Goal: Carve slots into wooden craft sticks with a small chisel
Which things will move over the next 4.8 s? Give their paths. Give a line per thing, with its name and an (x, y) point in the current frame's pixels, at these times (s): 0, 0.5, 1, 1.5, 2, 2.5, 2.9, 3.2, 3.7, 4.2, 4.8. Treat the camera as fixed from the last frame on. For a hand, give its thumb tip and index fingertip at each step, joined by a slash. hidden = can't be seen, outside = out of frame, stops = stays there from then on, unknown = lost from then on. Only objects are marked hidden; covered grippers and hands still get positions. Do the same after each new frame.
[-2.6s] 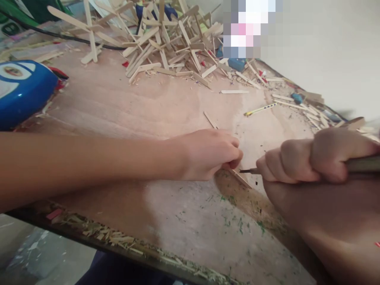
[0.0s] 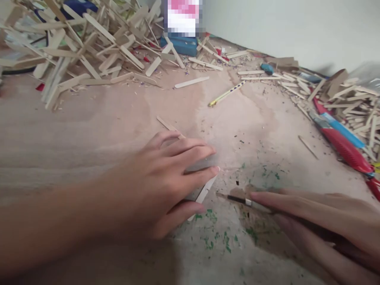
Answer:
small chisel with olive-green handle: (264, 208) (243, 203) (245, 208) (238, 210) (240, 210) (241, 210) (242, 210) (249, 208) (254, 196) (258, 171) (272, 133)
wooden craft stick: (205, 192) (205, 195) (206, 196) (207, 196) (207, 196) (207, 197) (207, 196) (207, 196) (203, 188) (201, 180) (198, 171)
left hand: (201, 194)/(217, 175) (206, 203)/(213, 176) (207, 208)/(217, 176) (206, 210)/(218, 178) (207, 210)/(217, 178) (208, 210)/(218, 176) (206, 209)/(217, 178) (208, 211)/(218, 176) (199, 191)/(192, 191) unknown
right hand: (282, 218)/(250, 192) (253, 210)/(225, 191) (256, 222)/(231, 198) (253, 238)/(234, 200) unknown

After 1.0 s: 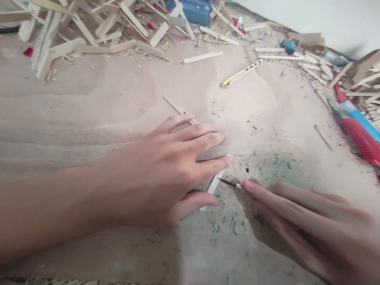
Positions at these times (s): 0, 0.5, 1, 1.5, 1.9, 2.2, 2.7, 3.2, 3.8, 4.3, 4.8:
small chisel with olive-green handle: (254, 196) (249, 197) (251, 197) (252, 197) (253, 197) (263, 196) (268, 183) (276, 157) (308, 111) (316, 132) (294, 134)
wooden craft stick: (215, 182) (216, 182) (216, 182) (216, 183) (216, 182) (216, 182) (213, 173) (211, 165) (209, 156) stops
left hand: (216, 193)/(227, 162) (215, 196)/(227, 164) (216, 195)/(227, 164) (217, 195)/(228, 163) (214, 195)/(227, 165) (217, 197)/(228, 163) (210, 176)/(201, 176) unknown
right hand: (265, 210)/(240, 185) (262, 224)/(249, 186) unknown

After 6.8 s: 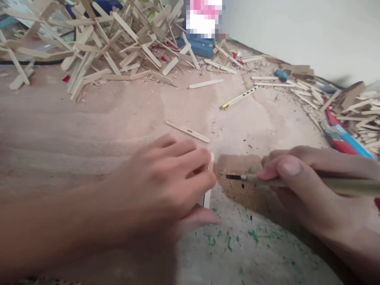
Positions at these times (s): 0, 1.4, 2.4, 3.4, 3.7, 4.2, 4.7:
small chisel with olive-green handle: (300, 183) (303, 180) (288, 171) (287, 160) (290, 167) (283, 177) (278, 158)
wooden craft stick: (209, 184) (221, 171) (217, 176) stops
left hand: (219, 202)/(202, 189) (210, 174)/(202, 188) (203, 177)/(201, 183) (208, 177)/(197, 186) (206, 179)/(198, 184) (209, 182)/(198, 186) (203, 176)/(200, 184)
right hand: (259, 154)/(255, 179) (254, 149)/(253, 186) (233, 144)/(252, 189) (233, 139)/(242, 172) (235, 139)/(242, 175) (221, 149)/(248, 195) (235, 142)/(237, 170)

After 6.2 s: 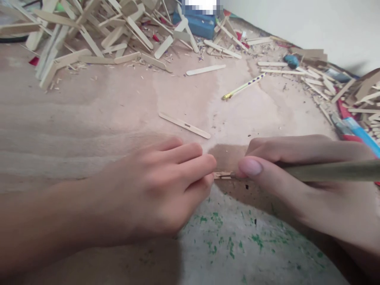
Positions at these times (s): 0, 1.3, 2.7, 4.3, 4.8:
small chisel with olive-green handle: (300, 173) hidden (266, 253) (262, 242) (262, 238)
wooden craft stick: (220, 176) (223, 193) (221, 224) (217, 233) (219, 229)
left hand: (207, 181)/(191, 192) (208, 201)/(230, 177) (217, 254)/(224, 203) (228, 255)/(218, 212) (225, 254)/(224, 210)

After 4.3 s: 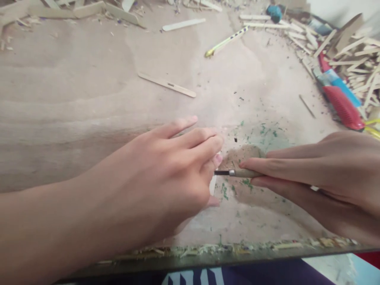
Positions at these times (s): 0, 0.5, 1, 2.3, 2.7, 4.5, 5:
small chisel with olive-green handle: (252, 173) (252, 171) hidden (253, 179) hidden (257, 167) (257, 167)
right hand: (267, 178)/(246, 189) (273, 168)/(237, 168) unknown

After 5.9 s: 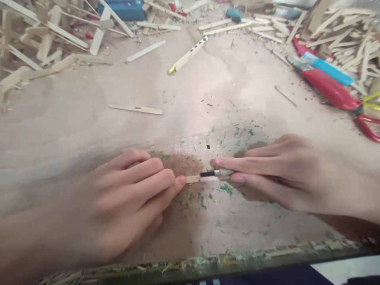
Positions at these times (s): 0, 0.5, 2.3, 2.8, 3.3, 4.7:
small chisel with olive-green handle: (235, 173) (228, 175) hidden hidden (207, 192) (209, 188)
wooden craft stick: (197, 179) (194, 179) (183, 190) (184, 188) stops
left hand: (170, 195)/(180, 193) (168, 197)/(171, 200) (189, 204)/(185, 163) (189, 206)/(184, 163) (190, 205)/(186, 165) (187, 204)/(184, 164)

